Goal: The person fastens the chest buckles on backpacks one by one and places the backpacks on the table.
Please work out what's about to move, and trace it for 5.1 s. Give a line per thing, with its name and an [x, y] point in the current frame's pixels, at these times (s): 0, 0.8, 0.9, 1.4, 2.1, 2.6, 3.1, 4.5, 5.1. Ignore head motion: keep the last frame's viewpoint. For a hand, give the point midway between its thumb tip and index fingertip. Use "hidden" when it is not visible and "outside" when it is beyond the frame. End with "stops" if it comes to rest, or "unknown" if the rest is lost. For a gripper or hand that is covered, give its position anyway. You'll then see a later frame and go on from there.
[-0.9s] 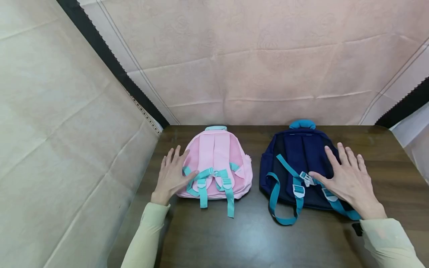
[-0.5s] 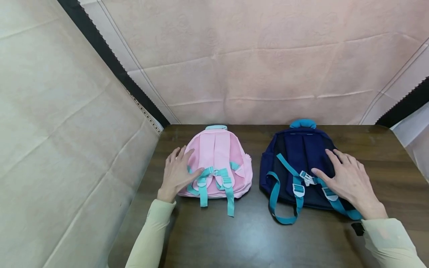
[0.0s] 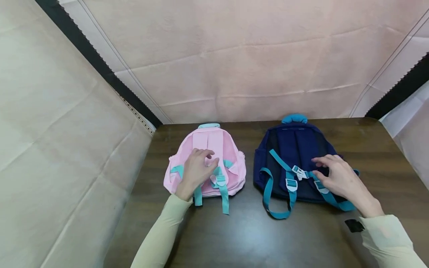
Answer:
left hand: [215, 157] [283, 170] [289, 169] [297, 171] [294, 169] [293, 169] [294, 169] [266, 166] [208, 167]
right hand: [311, 168] [302, 175] [302, 175] [302, 174] [305, 170] [304, 169] [303, 169] [265, 165] [222, 170]

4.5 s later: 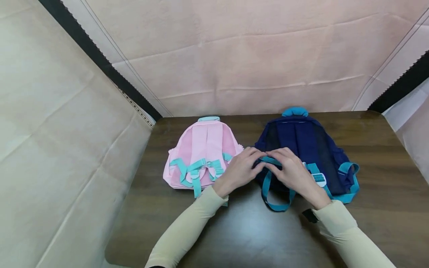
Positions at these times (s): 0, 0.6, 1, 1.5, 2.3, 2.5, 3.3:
left hand: [265, 160] [207, 161] [200, 161] stops
right hand: [264, 160] [221, 164] [206, 165] [205, 165] [209, 160] stops

